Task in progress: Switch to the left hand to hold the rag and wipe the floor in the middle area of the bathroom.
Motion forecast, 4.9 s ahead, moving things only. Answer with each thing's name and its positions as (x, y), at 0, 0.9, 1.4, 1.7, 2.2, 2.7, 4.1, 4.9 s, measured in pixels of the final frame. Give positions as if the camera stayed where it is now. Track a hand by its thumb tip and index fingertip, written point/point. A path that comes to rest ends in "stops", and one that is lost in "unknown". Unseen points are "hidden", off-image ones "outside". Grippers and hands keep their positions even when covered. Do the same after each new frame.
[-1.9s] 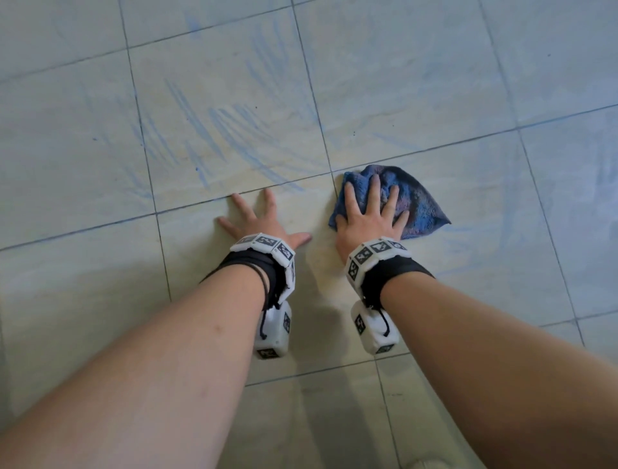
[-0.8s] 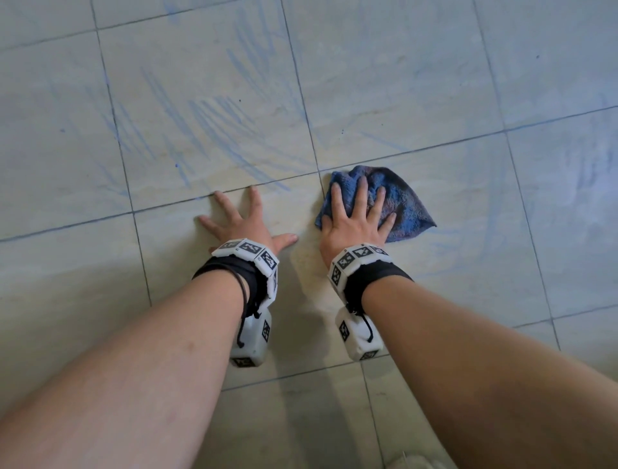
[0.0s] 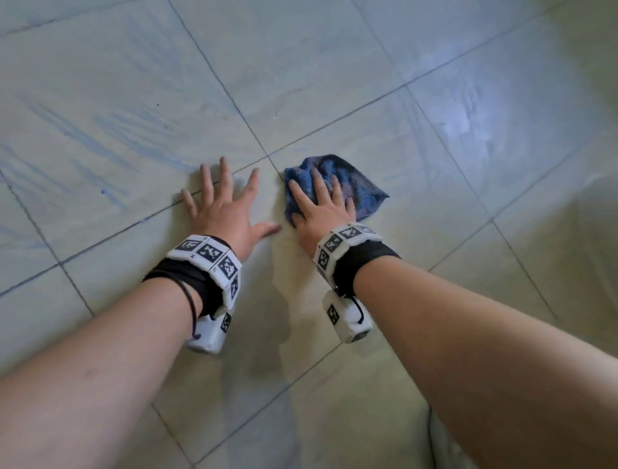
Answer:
blue-purple cleaning rag: (333, 189) (360, 201) (409, 203) (375, 170) (379, 195) (386, 195) (421, 174) (430, 187)
left hand: (280, 218)/(255, 165) (381, 236)/(363, 187) (415, 231)/(410, 193) (391, 200)/(371, 161) (388, 223)/(377, 185) (406, 221)/(398, 181) (437, 203)/(431, 162) (433, 214)/(440, 182)
right hand: (293, 210)/(291, 176) (407, 225)/(433, 202) (437, 220)/(458, 202) (439, 221)/(456, 203) (440, 216)/(456, 199) (435, 210)/(465, 190) (437, 202)/(468, 175) (468, 194)/(483, 180)

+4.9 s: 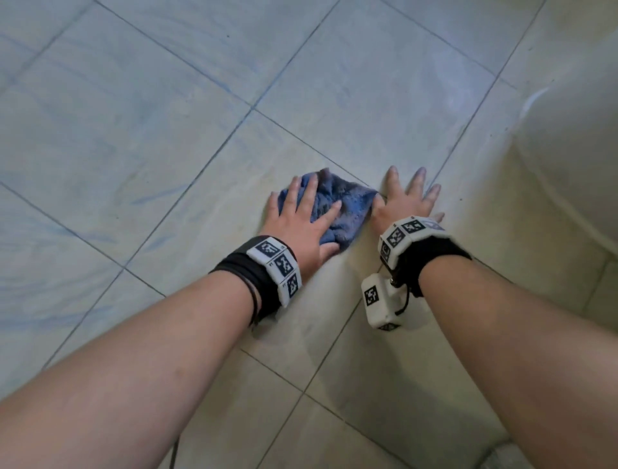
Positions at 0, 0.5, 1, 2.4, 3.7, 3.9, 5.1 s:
blue-purple cleaning rag: (326, 208) (311, 208) (296, 207) (343, 126) (264, 193) (219, 246) (251, 313)
left hand: (340, 239)/(338, 195) (325, 239)/(318, 191) (321, 239)/(300, 188) (371, 151)/(351, 109) (289, 215)/(264, 178) (252, 260)/(212, 230) (300, 320)/(243, 290)
right hand: (377, 193)/(392, 167) (375, 194)/(391, 168) (376, 194)/(390, 169) (372, 174)/(407, 144) (330, 205)/(342, 172) (291, 223)/(304, 184) (270, 240)/(287, 191)

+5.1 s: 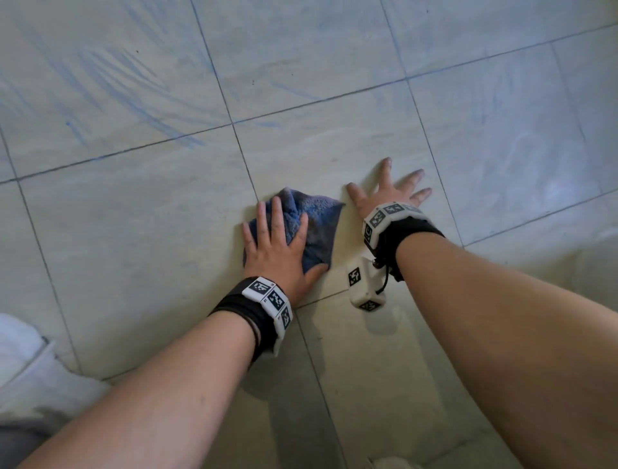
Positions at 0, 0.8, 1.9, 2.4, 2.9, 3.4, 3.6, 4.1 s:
blue-purple cleaning rag: (295, 228) (294, 204) (181, 132) (121, 135) (209, 129) (208, 122) (209, 121) (126, 148)
left hand: (327, 259)/(301, 207) (324, 230)/(296, 187) (223, 142)/(175, 126) (169, 145)/(117, 135) (243, 147)/(205, 119) (246, 142)/(203, 117) (248, 143)/(204, 117) (168, 165)/(121, 145)
right hand: (348, 186)/(385, 160) (354, 202)/(381, 175) (280, 183)/(301, 142) (280, 183)/(301, 142) (281, 183)/(301, 142) (283, 190)/(300, 143) (287, 190)/(300, 144) (284, 181)/(304, 142)

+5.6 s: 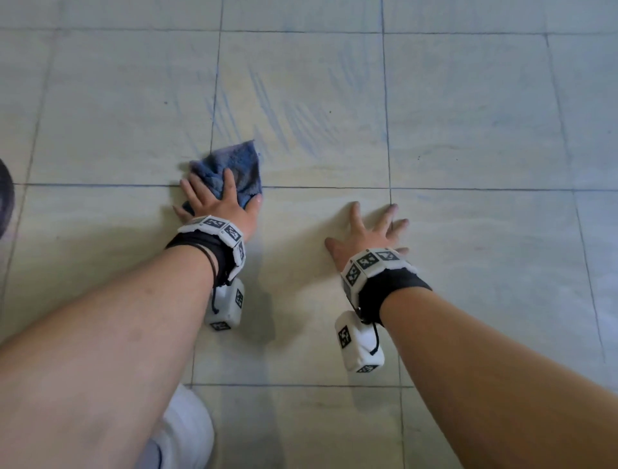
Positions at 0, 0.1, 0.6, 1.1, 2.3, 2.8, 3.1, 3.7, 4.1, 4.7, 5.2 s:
blue-purple cleaning rag: (227, 176) (227, 174) (331, 151) (314, 139) (214, 142) (312, 128) (277, 120) (202, 136) (152, 138) (223, 93) (222, 80)
left hand: (257, 195)/(223, 170) (259, 191)/(226, 168) (351, 173)/(339, 140) (330, 165)/(321, 131) (248, 153)/(216, 134) (331, 150)/(319, 119) (297, 138)/(282, 112) (230, 149)/(206, 128) (188, 146)/(157, 131) (250, 108)/(227, 83) (238, 98)/(226, 73)
right hand: (330, 240)/(352, 203) (330, 242)/(354, 203) (319, 234)/(350, 186) (312, 231)/(349, 179) (294, 218)/(328, 161) (301, 219)/(330, 158) (302, 219)/(330, 163) (251, 203)/(276, 150) (231, 191)/(255, 136) stops

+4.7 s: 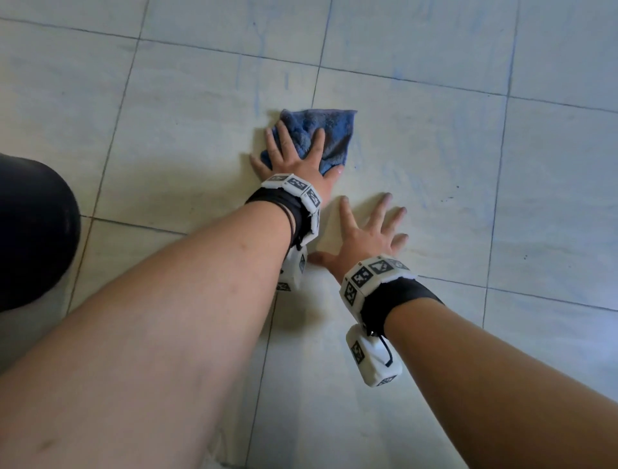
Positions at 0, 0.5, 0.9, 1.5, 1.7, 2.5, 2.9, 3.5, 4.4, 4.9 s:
blue-purple cleaning rag: (313, 140) (314, 125) (247, 181) (250, 170) (266, 143) (404, 171) (349, 139) (410, 156) (436, 181) (401, 135)
left hand: (341, 163)/(318, 128) (329, 150)/(318, 115) (273, 203)/(253, 170) (282, 190)/(253, 157) (295, 167)/(269, 134) (417, 203)/(413, 162) (365, 171)/(354, 131) (422, 191)/(413, 143) (441, 222)/(458, 190) (419, 178)/(417, 141)
right hand: (306, 253)/(343, 193) (308, 254)/(345, 193) (309, 256)/(344, 193) (309, 256)/(345, 198) (309, 255)/(344, 198) (402, 266)/(423, 234) (405, 269)/(435, 239) stops

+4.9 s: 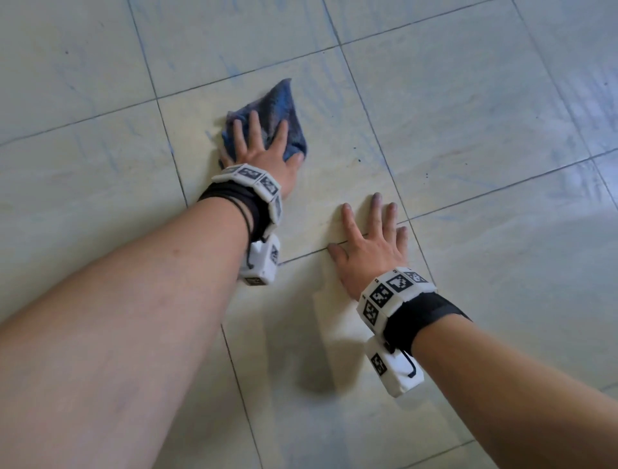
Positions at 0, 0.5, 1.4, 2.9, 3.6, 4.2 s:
blue-purple cleaning rag: (266, 125) (288, 133) (349, 133) (396, 167) (409, 196) (360, 171)
left hand: (302, 154)/(285, 123) (318, 163)/(308, 129) (374, 167)/(376, 133) (422, 204)/(415, 168) (426, 231)/(426, 195) (387, 205)/(381, 167)
right hand: (331, 242)/(345, 202) (326, 237)/(343, 198) (361, 273)/(376, 232) (460, 279)/(481, 243) (450, 272)/(474, 241) (449, 271)/(475, 238)

